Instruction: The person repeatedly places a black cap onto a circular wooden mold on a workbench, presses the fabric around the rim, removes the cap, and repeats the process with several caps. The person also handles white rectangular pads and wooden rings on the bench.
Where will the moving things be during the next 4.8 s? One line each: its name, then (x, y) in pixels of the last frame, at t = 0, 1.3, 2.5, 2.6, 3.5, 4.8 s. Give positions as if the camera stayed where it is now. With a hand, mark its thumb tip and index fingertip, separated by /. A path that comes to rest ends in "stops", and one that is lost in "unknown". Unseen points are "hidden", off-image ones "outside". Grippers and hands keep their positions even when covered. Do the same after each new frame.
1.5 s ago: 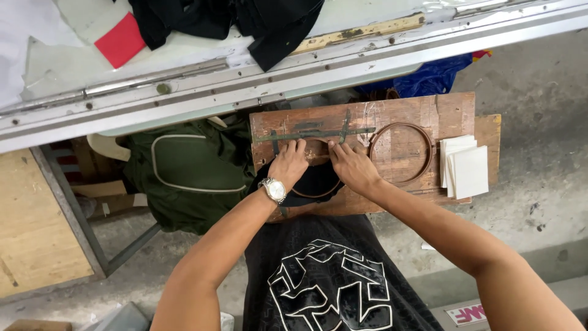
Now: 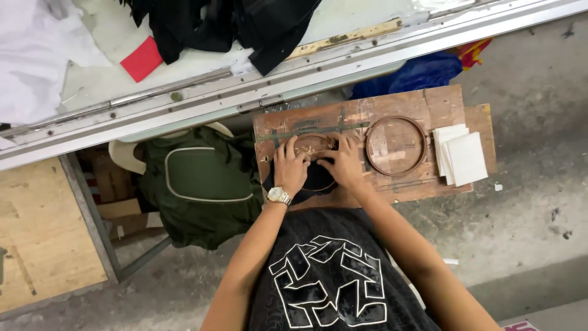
black cap panel with yellow logo: (311, 179) (330, 149) hidden hidden hidden outside
wooden hoop ring: (312, 163) (354, 127) hidden hidden hidden outside
thin wooden outer ring: (395, 145) (395, 145) (390, 143) (389, 148) (309, 161) (312, 159)
left hand: (310, 159)/(304, 160) (355, 218)/(359, 208) (371, 144)/(364, 140) (370, 142)/(365, 138) (279, 179)/(268, 162) outside
right hand: (318, 161)/(320, 154) (382, 148)/(395, 138) (422, 141)/(425, 133) (422, 141)/(426, 131) (328, 181)/(340, 151) (356, 152)/(357, 137)

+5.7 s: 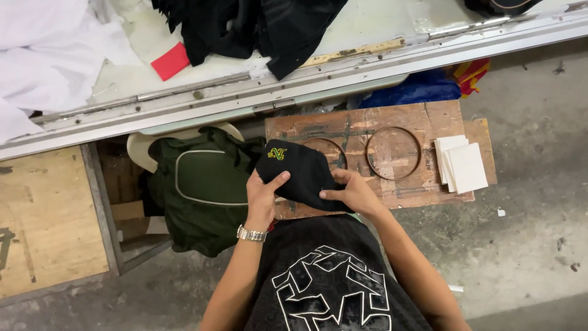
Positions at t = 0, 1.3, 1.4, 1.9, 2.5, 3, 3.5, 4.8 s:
black cap panel with yellow logo: (299, 175) (314, 185) (307, 183) (317, 186) (317, 190) (315, 186) (315, 183) (316, 175)
left hand: (289, 173)/(274, 158) (307, 187)/(305, 183) (326, 194)/(323, 192) (321, 174)/(316, 172) (322, 171)/(317, 171) (318, 166)/(315, 166) (317, 164)/(315, 160) (318, 186)/(317, 169)
right hand: (317, 197)/(322, 185) (344, 171)/(348, 149) (344, 170)/(346, 148) (340, 166)/(337, 150) (327, 175)/(332, 167) (328, 166)/(333, 162) (327, 163)/(332, 156) (326, 184)/(326, 171)

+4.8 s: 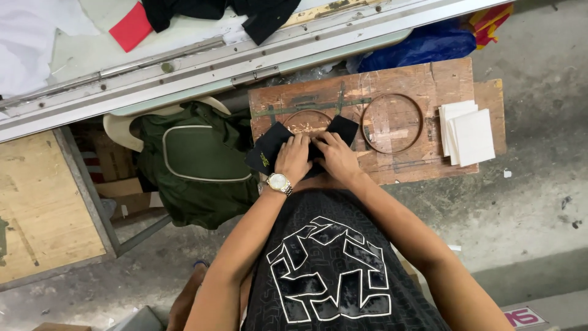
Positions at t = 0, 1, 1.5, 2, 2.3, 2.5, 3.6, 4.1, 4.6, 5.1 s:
wooden hoop ring: (391, 123) (391, 123) (391, 123) (391, 123) (391, 123) (391, 123) (310, 140) stops
left hand: (310, 163)/(308, 145) (298, 158)/(297, 143) (303, 163)/(308, 160) (310, 168)/(312, 165) (311, 172)/(310, 167) (312, 172)/(312, 168) (313, 170)/(313, 170) (313, 162)/(305, 157) (287, 148)/(280, 128) (296, 162)/(295, 119)
right hand: (318, 162)/(317, 147) (321, 163)/(320, 145) (318, 167)/(318, 141) (322, 166)/(319, 140) (323, 166)/(320, 142) (336, 155)/(335, 141) (336, 138)/(340, 131) (325, 167)/(333, 120) (337, 157)/(332, 119) (341, 145)/(327, 111)

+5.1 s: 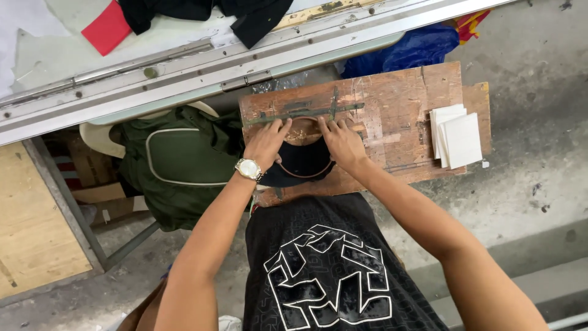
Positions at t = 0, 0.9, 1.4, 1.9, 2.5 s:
wooden hoop ring: (304, 147) (302, 147) (297, 155) (315, 161) (527, 251)
black cap panel with yellow logo: (300, 161) (299, 161) (287, 168) (309, 166) (517, 253)
left hand: (292, 170)/(288, 126) (290, 156)/(292, 133) (297, 158)/(300, 137) (320, 185)/(322, 180) (525, 275)/(532, 281)
right hand: (337, 152)/(322, 119) (317, 156)/(313, 127) (306, 143)/(310, 131) (361, 237)/(365, 237) (509, 261)/(500, 254)

